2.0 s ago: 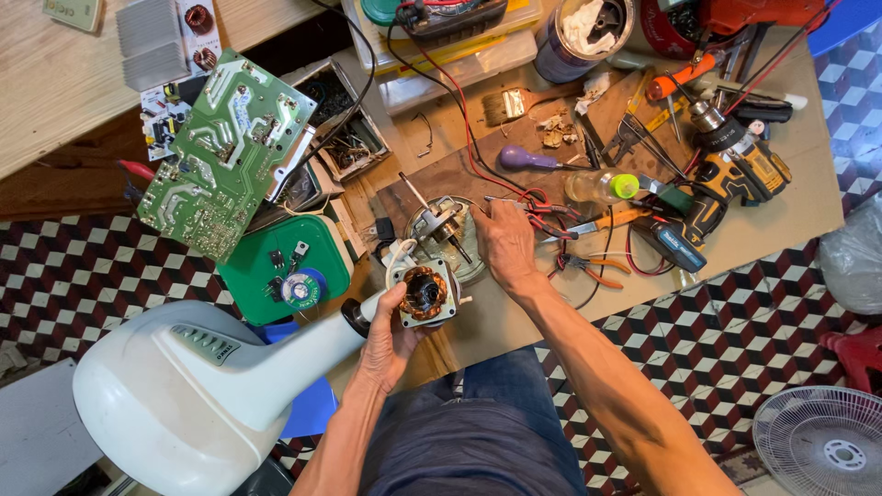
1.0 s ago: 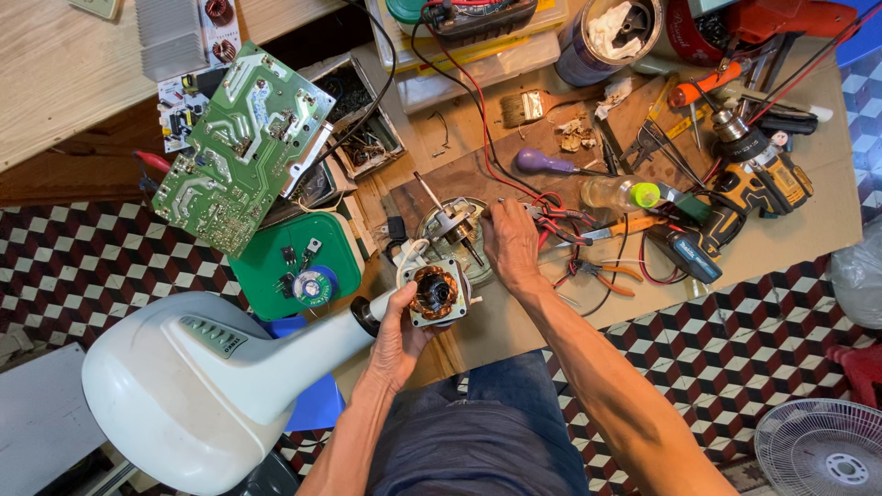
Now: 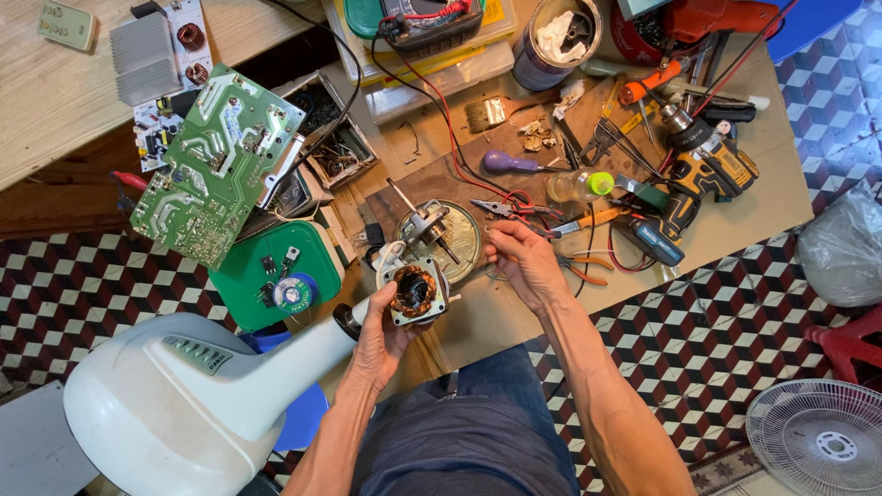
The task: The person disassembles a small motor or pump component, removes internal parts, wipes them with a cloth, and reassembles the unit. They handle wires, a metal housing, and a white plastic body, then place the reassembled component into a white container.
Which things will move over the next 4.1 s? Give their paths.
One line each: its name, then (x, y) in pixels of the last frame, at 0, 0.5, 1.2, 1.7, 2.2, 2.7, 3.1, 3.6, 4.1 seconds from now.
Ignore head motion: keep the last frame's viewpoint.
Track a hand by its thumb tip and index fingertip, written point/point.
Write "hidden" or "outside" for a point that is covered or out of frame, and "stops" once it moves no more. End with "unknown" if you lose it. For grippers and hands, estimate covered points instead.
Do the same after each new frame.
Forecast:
left hand: (391, 288)/(408, 279) (391, 288)/(410, 280) (400, 291)/(421, 285) (400, 292)/(420, 286) (401, 295)/(424, 290) stops
right hand: (497, 232)/(493, 226) (486, 256)/(482, 264) (487, 260)/(483, 264) (486, 265)/(480, 258) (483, 261)/(481, 264) (475, 262)/(469, 260) (471, 255)/(468, 256) (476, 264)/(470, 260) (470, 260)/(468, 255)

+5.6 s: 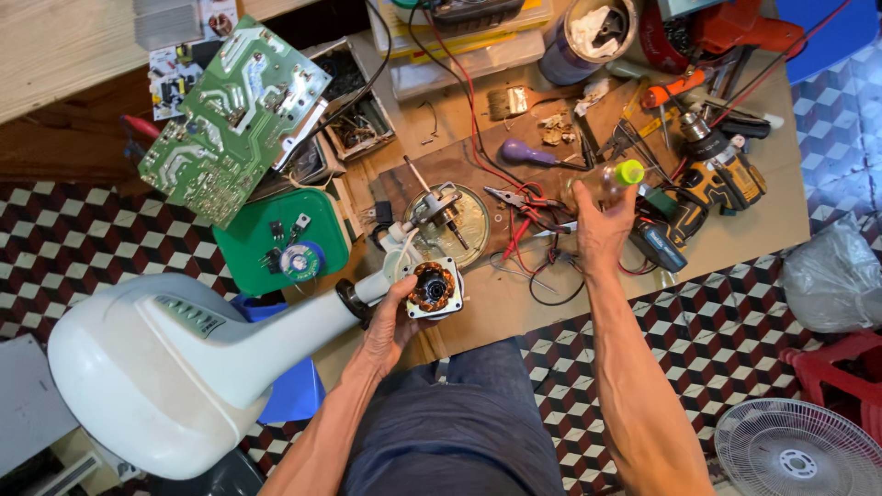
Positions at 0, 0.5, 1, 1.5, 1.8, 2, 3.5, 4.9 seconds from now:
motor stator with copper windings: (433, 289) (429, 284) (429, 284) (431, 283) (429, 280) (435, 281) (458, 285) (496, 287)
small clear oil bottle with green cap: (605, 185) (489, 285) (487, 283) (490, 284) (549, 236) (611, 179) (598, 199) (598, 199)
left hand: (408, 280)/(428, 279) (406, 277)/(424, 275) (406, 278)/(425, 274) (407, 277)/(424, 273) (405, 272)/(423, 271) (410, 276)/(429, 272) (430, 271)/(476, 287) (415, 185)/(408, 191)
right hand: (577, 183)/(604, 170) (484, 307)/(495, 289) (481, 302)/(494, 296) (483, 305)/(493, 296) (531, 261)/(547, 240) (581, 196)/(605, 182) (478, 304)/(507, 255) (499, 285)/(511, 264)

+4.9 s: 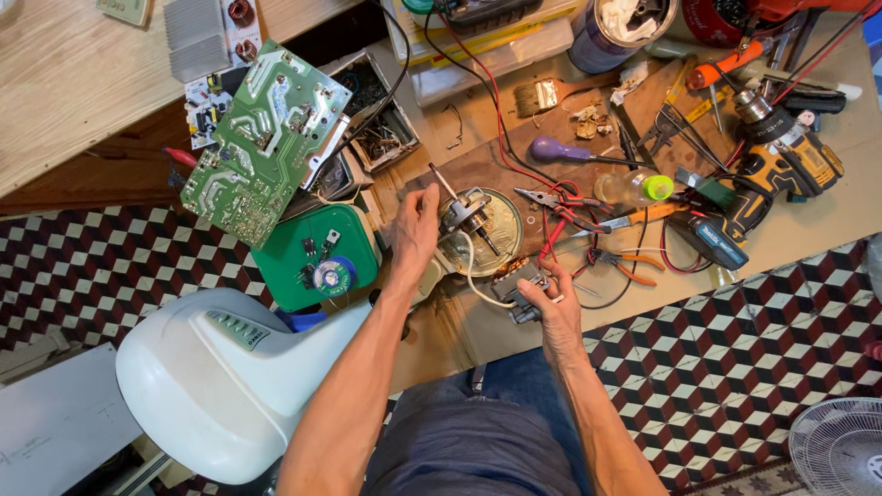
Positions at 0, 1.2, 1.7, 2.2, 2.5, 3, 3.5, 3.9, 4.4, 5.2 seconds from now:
motor stator with copper windings: (522, 287) (512, 291) (496, 285) (484, 275) (480, 270) (479, 268) (478, 268) (481, 268) (475, 268) (485, 270)
rotor with steel shaft: (471, 219) (463, 240) (457, 248) (454, 246) (451, 245) (449, 244) (447, 244) stops
metal motor end housing: (462, 211) (452, 230) (449, 237) (447, 236) (445, 236) (442, 235) (441, 235) (440, 238) stops
white plastic fan base and neck: (227, 382) (229, 379) (228, 390) (223, 402) (221, 408) (221, 414) (220, 418) (216, 420) (220, 417) (213, 418)
left hand: (433, 186)/(429, 192) (429, 197)/(442, 215) (426, 203)/(442, 216) (425, 202)/(441, 217) (425, 204)/(440, 219) (421, 203)/(437, 218) (416, 203)/(436, 215) (441, 238)/(434, 218) (423, 213)/(435, 214) (411, 206)/(426, 209)
right hand: (524, 285)/(539, 262) (527, 306)/(538, 260) (506, 307)/(526, 253) (489, 296)/(517, 246) (480, 291)/(511, 241) (481, 287)/(506, 241) (482, 284)/(505, 239) (489, 282)/(506, 239) (479, 286)/(501, 240) (491, 280)/(506, 239)

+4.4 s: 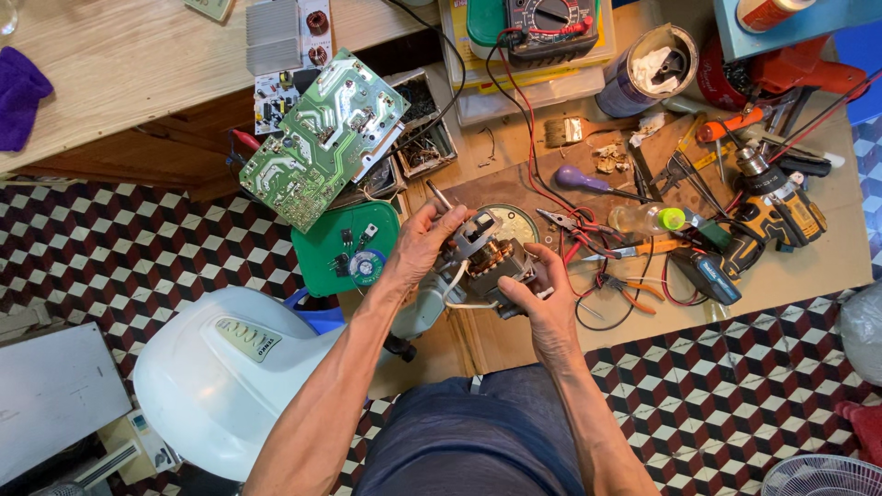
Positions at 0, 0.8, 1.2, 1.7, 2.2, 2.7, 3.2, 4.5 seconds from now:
rotor with steel shaft: (478, 240) (477, 244) (473, 242) (474, 241) (477, 241) (490, 239) (497, 237) (500, 236)
left hand: (461, 209)/(467, 214) (453, 200)/(462, 207) (454, 200)/(456, 213) (454, 200)/(459, 213) (456, 200)/(456, 214) (463, 198)/(470, 208) (475, 197)/(479, 209) (476, 199)/(478, 212)

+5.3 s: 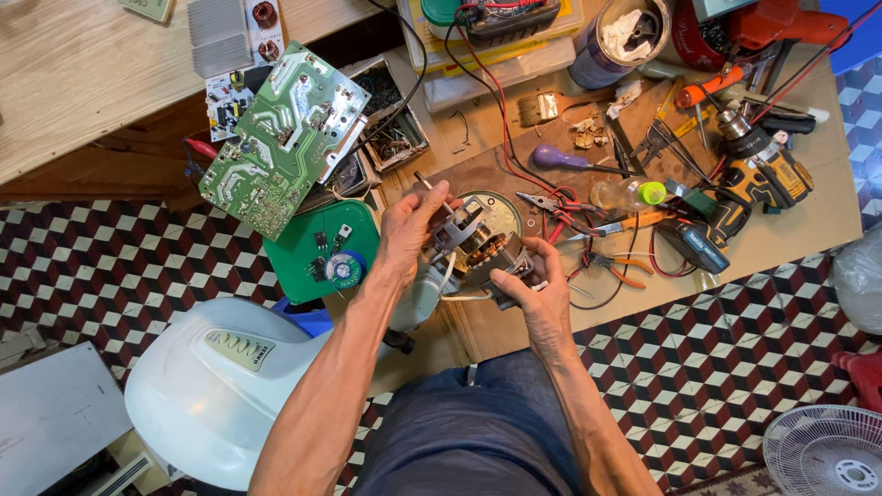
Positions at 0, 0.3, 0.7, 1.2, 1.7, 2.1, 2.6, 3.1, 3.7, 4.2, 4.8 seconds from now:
motor stator with copper windings: (496, 262) (503, 273) (523, 291) (516, 279) (491, 274) (488, 267) (477, 252) (480, 245) (478, 228) (427, 247) (412, 227)
rotor with steel shaft: (470, 230) (473, 235) (474, 218) (475, 212) (473, 211) (473, 211) (473, 211) (473, 211) (473, 211) (473, 211) (482, 208)
metal motor end housing: (462, 223) (463, 225) (462, 211) (464, 205) stops
left hand: (441, 189)/(449, 201) (444, 185)/(455, 198) (446, 171)/(456, 185) (449, 171)/(454, 181) (463, 245)/(462, 226) (501, 308)/(466, 222) (483, 298)/(469, 231) (480, 281)/(468, 224) (492, 266)/(470, 193) (443, 272)/(423, 219) (419, 247)/(406, 206)
right hand: (500, 275)/(522, 240) (510, 284)/(530, 248) (530, 298)/(549, 267) (514, 293)/(545, 260) (490, 294)/(517, 245) (507, 285)/(524, 231) (490, 279)/(507, 221) (496, 287)/(506, 212) (464, 291)/(521, 237) (453, 312)/(471, 277) (466, 229)/(487, 202)

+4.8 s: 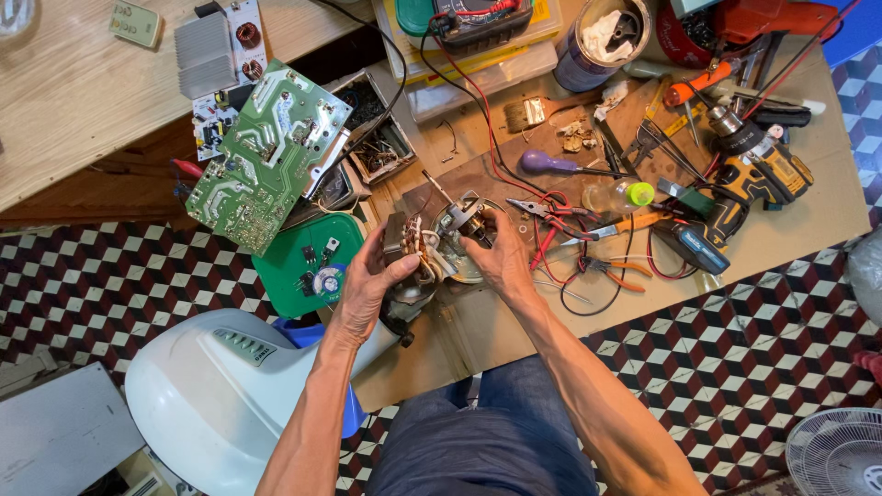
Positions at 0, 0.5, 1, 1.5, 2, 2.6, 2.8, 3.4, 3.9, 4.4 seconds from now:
motor stator with copper windings: (405, 241) (401, 235) (410, 234) (432, 220) (427, 205) (418, 219) (433, 223) (449, 218) stops
rotor with steel shaft: (470, 222) (466, 221) (472, 217) (476, 218) (478, 207) (482, 210) (483, 215) (505, 236) (513, 258) (551, 288)
left hand: (411, 262)/(401, 220) (402, 241)/(407, 220) (413, 242)/(415, 223) (442, 223)/(435, 207) (446, 177)/(446, 192) (424, 185)/(433, 208) (455, 190)/(455, 224) (456, 179)/(466, 211) (447, 176)/(460, 190) (438, 170)/(458, 202)
right hand: (463, 241)/(484, 212) (488, 255)/(503, 221) (483, 243)/(493, 216) (466, 236)/(482, 214) (464, 234)/(473, 214) (464, 234)/(484, 218) (468, 235)/(485, 218) (478, 244)/(493, 246) (497, 255)/(508, 257) (511, 284)/(519, 274)

